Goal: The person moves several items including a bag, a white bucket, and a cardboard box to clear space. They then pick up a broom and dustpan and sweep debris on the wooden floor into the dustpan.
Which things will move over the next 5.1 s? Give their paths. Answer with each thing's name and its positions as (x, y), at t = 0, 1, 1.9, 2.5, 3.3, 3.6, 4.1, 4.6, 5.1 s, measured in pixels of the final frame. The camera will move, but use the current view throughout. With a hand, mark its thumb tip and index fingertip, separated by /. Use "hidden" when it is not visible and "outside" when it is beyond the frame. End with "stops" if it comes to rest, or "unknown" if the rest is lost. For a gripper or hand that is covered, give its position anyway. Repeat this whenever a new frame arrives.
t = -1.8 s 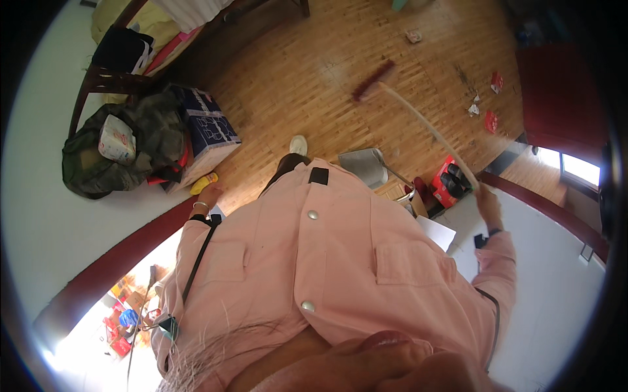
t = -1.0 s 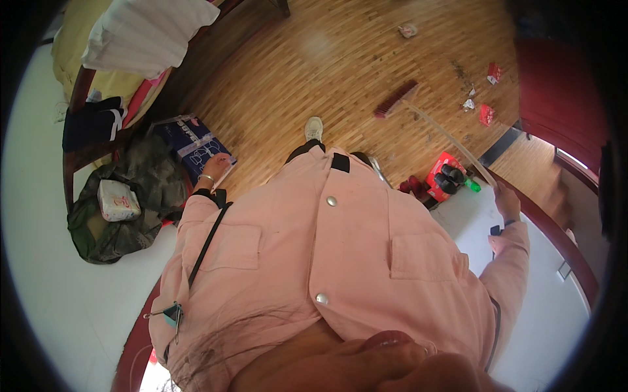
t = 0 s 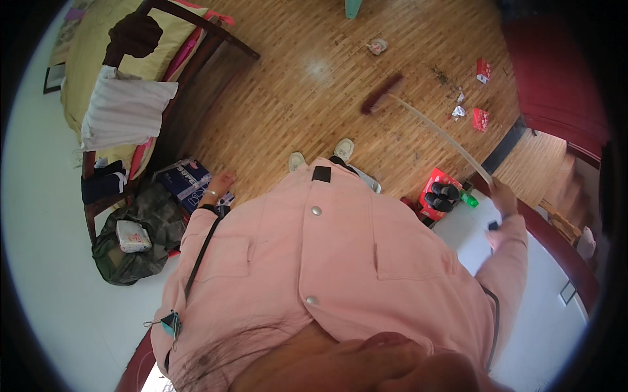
broom with red bristles and wooden handle: (432, 123) (377, 73) (301, 8) (315, 2) outside outside outside outside outside
left hand: (234, 179)/(232, 176) (239, 198)/(237, 196) (210, 71)/(211, 73) (249, 34)/(254, 25) outside outside outside outside outside
right hand: (492, 184)/(493, 178) (446, 121)/(445, 114) (366, 30)/(362, 22) (382, 36)/(381, 30) outside outside outside outside outside

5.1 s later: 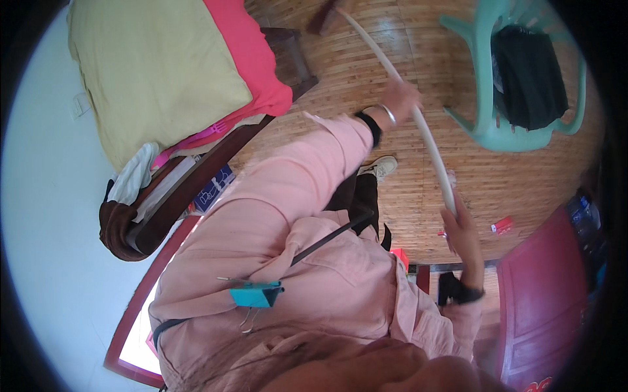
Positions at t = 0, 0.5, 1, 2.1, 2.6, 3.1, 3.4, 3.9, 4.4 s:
broom with red bristles and wooden handle: (407, 96) (386, 137) (416, 167) (404, 67) (396, 240) (364, 263) (362, 250) (321, 245) (332, 251)
left hand: (417, 107)/(414, 110) (392, 146)/(395, 144) (425, 205)/(425, 203) (399, 60)/(399, 58) (388, 253)/(388, 250) (367, 265)/(367, 262) (361, 254)/(362, 252) (333, 253)/(331, 252) (334, 259)/(334, 258)
right hand: (444, 210)/(448, 189) (419, 237)/(421, 221) (434, 301)/(438, 285) (415, 150)/(409, 138) (376, 312)/(377, 302) (360, 329)/(360, 320) (354, 314)/(359, 304) (348, 306)/(350, 295) (338, 309)/(341, 300)

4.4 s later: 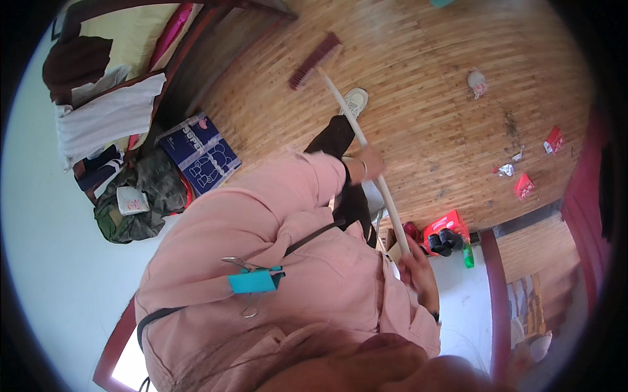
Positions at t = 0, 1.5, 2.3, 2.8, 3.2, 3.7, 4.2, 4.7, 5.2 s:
broom with red bristles and wooden handle: (361, 139) (301, 147) (367, 201) (448, 245) (474, 257) (496, 227) (477, 293) (387, 286) (315, 286)
gray long-handled dustpan: (373, 199) (373, 199) (373, 199) (373, 199) (373, 199) (373, 199) (373, 199) (373, 199) (366, 214)
left hand: (372, 171)/(372, 170) (315, 151)/(316, 151) (376, 213)/(379, 210) (449, 241)/(449, 239) (465, 244)/(466, 238) (486, 203)/(485, 199) (455, 283)/(460, 281) (374, 295)/(375, 302) (342, 302)/(340, 302)
right hand: (404, 257)/(404, 238) (354, 223)/(352, 205) (397, 294)/(401, 281) (452, 332)/(458, 323) (460, 347)/(469, 339) (496, 293)/(500, 284) (422, 373)/(433, 368) (319, 338)/(317, 338) (247, 321)/(242, 321)

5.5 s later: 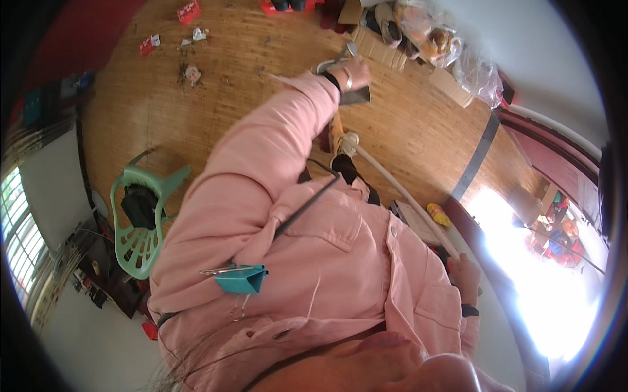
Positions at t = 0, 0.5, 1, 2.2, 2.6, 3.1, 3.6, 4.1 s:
broom with red bristles and wooden handle: (388, 176) (402, 167) (337, 88) (260, 95) (201, 53) (180, 96) (129, 28) (125, 39)
gray long-handled dustpan: (345, 88) (286, 75) (202, 139) (223, 148) (207, 155) (208, 167) (215, 148) (231, 119)
crumpled pinkish paper wad: (192, 73) (192, 73) (192, 73) (192, 73) (192, 73) (192, 73) (152, 54) (116, 42)
left hand: (361, 82)/(360, 79) (218, 97)/(214, 105) (162, 182)/(164, 188) (170, 207)/(176, 211) (162, 210)/(168, 213) (164, 238)/(173, 239) (164, 223)/(174, 223) (185, 208)/(196, 206)
right hand: (450, 258)/(459, 261) (445, 241)/(448, 244) (393, 137)/(401, 146) (318, 121)/(332, 132) (275, 78)/(294, 76) (197, 32)/(212, 19) outside outside

